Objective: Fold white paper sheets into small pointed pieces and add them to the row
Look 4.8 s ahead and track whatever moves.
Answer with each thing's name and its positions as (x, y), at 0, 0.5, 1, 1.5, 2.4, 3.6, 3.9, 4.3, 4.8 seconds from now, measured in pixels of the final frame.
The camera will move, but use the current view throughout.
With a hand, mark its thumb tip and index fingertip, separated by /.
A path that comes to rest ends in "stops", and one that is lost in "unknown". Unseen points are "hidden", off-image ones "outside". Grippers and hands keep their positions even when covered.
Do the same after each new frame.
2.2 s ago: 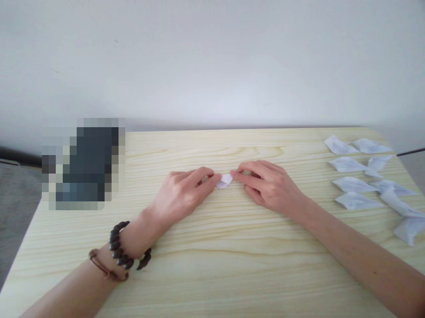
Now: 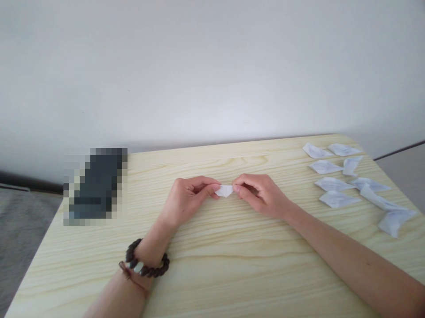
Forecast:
left hand: (219, 186)/(221, 187) (225, 193)/(225, 187) (222, 188)/(227, 193) (228, 198)/(229, 200) (230, 201)/(230, 201) (231, 193)/(232, 178) (227, 194)/(232, 177) (225, 192)/(222, 198) (226, 196)/(221, 204)
right hand: (235, 189)/(235, 196) (235, 192)/(235, 199) (234, 193)/(237, 202) (234, 199)/(235, 207) (234, 200)/(234, 206) (236, 194)/(238, 200) (236, 191)/(239, 199) (237, 191)/(240, 199) (232, 192)/(240, 201)

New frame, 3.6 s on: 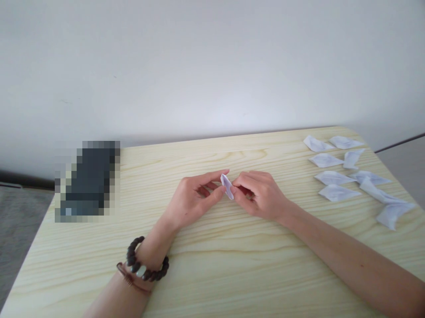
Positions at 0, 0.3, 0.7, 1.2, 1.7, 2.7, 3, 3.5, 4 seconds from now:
left hand: (228, 188)/(229, 173) (224, 189)/(230, 172) (222, 187)/(219, 193) (224, 191)/(218, 200) (216, 185)/(213, 198) (219, 186)/(222, 179) (219, 183)/(223, 175) (225, 183)/(222, 183) (229, 186)/(225, 188)
right hand: (233, 189)/(235, 195) (234, 186)/(237, 194) (234, 186)/(237, 194) (230, 187)/(237, 196) (234, 182)/(239, 193) (235, 186)/(230, 182) (233, 188)/(230, 188) (236, 188)/(228, 189) (231, 187)/(233, 191)

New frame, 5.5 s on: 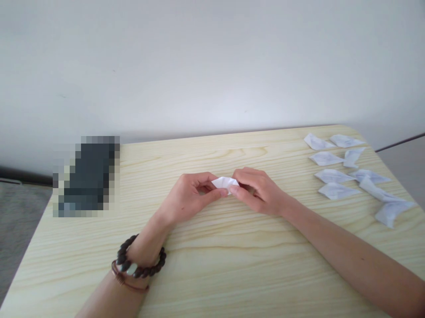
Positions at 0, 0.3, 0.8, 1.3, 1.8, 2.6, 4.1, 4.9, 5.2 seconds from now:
folded white paper boat: (225, 184) (227, 190) (229, 188) (230, 186) (230, 184) (226, 184) (228, 193) (226, 170) (223, 173)
left hand: (231, 191)/(226, 193) (228, 185)/(228, 190) (228, 183)/(227, 185) (227, 182)/(226, 182) (228, 181)/(225, 184) (231, 191)/(229, 187) (228, 185)/(226, 189) (214, 169)/(210, 169) (222, 181)/(214, 181)
right hand: (231, 188)/(244, 196) (231, 191)/(245, 199) (230, 195)/(246, 197) (226, 197)/(243, 197) (227, 193)/(240, 198) (232, 188)/(248, 196) (233, 187)/(235, 191) (242, 167)/(241, 168) (239, 170)/(238, 171)

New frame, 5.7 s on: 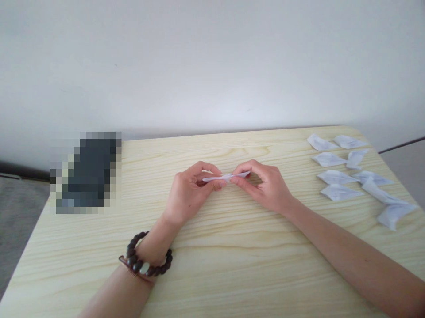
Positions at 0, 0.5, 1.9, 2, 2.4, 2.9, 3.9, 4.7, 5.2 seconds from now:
left hand: (228, 182)/(220, 174) (222, 173)/(218, 171) (225, 178)/(223, 178) (224, 178)/(221, 180) (225, 187)/(217, 173) (223, 183)/(223, 180) (218, 181)/(215, 177) stops
right hand: (233, 181)/(234, 179) (234, 176)/(234, 174) (230, 182)/(236, 186) (231, 182)/(238, 186) (236, 174)/(232, 174) (233, 182)/(227, 181) (234, 178)/(230, 179) (240, 181)/(231, 183) (241, 176)/(233, 177)

